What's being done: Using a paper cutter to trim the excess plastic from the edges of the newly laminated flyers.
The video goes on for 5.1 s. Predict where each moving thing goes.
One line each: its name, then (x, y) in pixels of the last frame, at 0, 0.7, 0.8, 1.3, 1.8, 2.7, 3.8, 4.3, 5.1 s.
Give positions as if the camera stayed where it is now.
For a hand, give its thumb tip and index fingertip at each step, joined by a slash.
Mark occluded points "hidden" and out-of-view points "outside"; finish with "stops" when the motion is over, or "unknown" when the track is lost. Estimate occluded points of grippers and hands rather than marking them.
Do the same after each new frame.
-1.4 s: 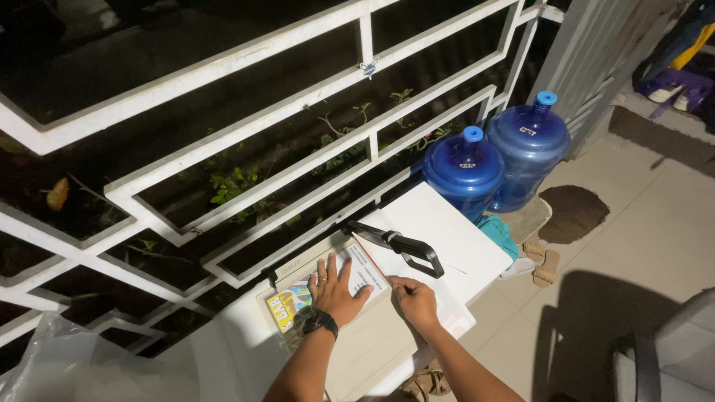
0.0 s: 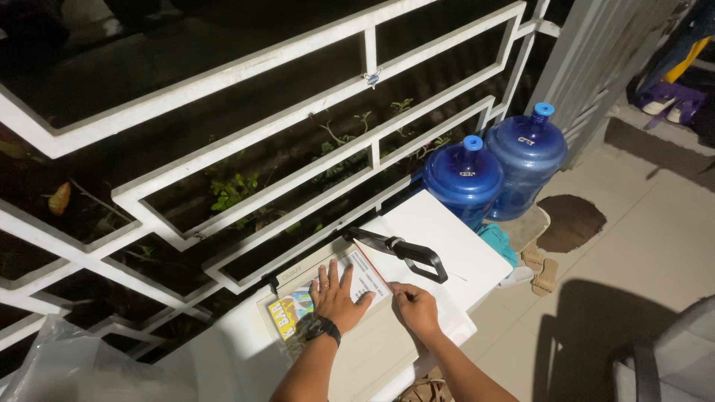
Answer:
black paper cutter blade arm with handle: (398, 247) (398, 247) (398, 247) (398, 247) (394, 253) (401, 289) (400, 295) (402, 299) (406, 303)
left hand: (371, 294)/(351, 265) (371, 293)/(351, 265) (371, 294)/(351, 265) (376, 297)/(349, 266) (358, 304)/(349, 264) (379, 296)/(350, 262) (380, 297)/(350, 264) (379, 297)/(350, 263) (398, 317)/(374, 294)
right hand: (400, 292)/(391, 287) (400, 290)/(392, 283) (401, 291)/(394, 287) (450, 238)/(439, 229) (407, 269)/(401, 254) (436, 334)/(449, 339) (440, 350)/(449, 351) (435, 350)/(446, 360) (437, 351)/(450, 361)

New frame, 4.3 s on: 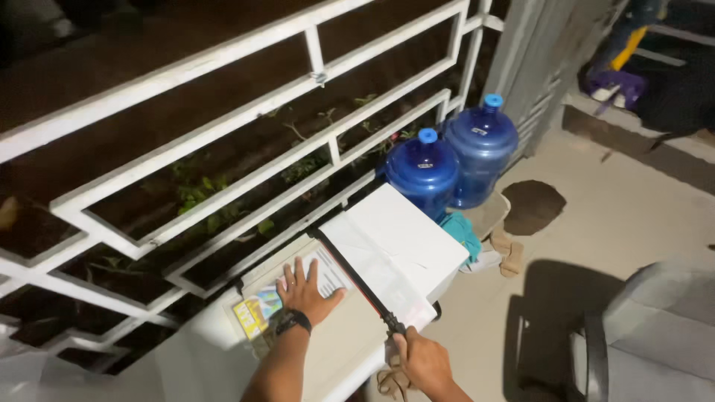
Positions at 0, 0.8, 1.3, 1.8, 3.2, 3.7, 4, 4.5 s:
laminated Milk Bar flyer: (290, 294) (294, 302) (292, 302) (297, 300) (374, 299) (376, 325) (361, 334) (322, 344)
black paper cutter blade arm with handle: (366, 290) (370, 294) (367, 286) (343, 237) stops
left hand: (343, 291)/(313, 260) (362, 308)/(339, 288) (361, 306)/(336, 288) (361, 319)/(343, 288) (400, 332)/(402, 319) (399, 357)/(401, 348) (382, 364)/(382, 349) (352, 361)/(348, 339)
right hand: (398, 336)/(409, 344) (401, 337)/(414, 345) (392, 320)/(408, 322) (375, 296)/(371, 292) (451, 314)/(452, 311) (461, 295)/(455, 292) (439, 289)/(433, 278) (402, 322)/(395, 327)

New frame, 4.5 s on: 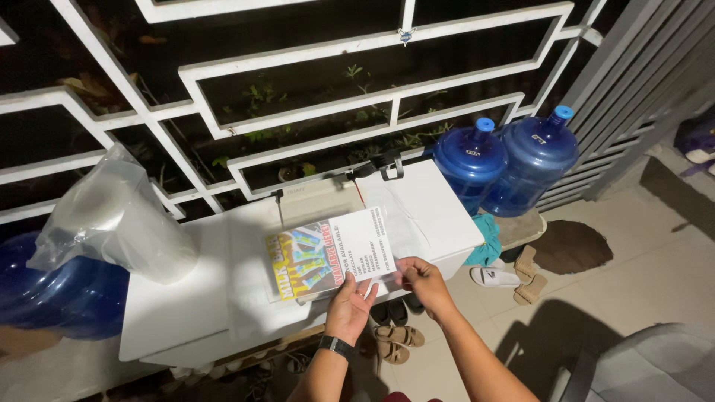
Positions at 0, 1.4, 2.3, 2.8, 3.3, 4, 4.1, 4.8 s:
laminated Milk Bar flyer: (331, 254) (325, 245) (321, 223) stops
left hand: (349, 273)/(352, 260) (301, 223)/(307, 222) (345, 228)/(343, 206) (344, 226)/(339, 204) (346, 219)/(338, 201) (355, 207)/(353, 193) stops
right hand: (402, 264)/(395, 266) (387, 244)/(391, 246) (373, 231)/(373, 217) (369, 228)/(369, 217) (368, 228)/(367, 217) (368, 231)/(369, 221) (369, 232)/(369, 223) (376, 241)/(372, 230)

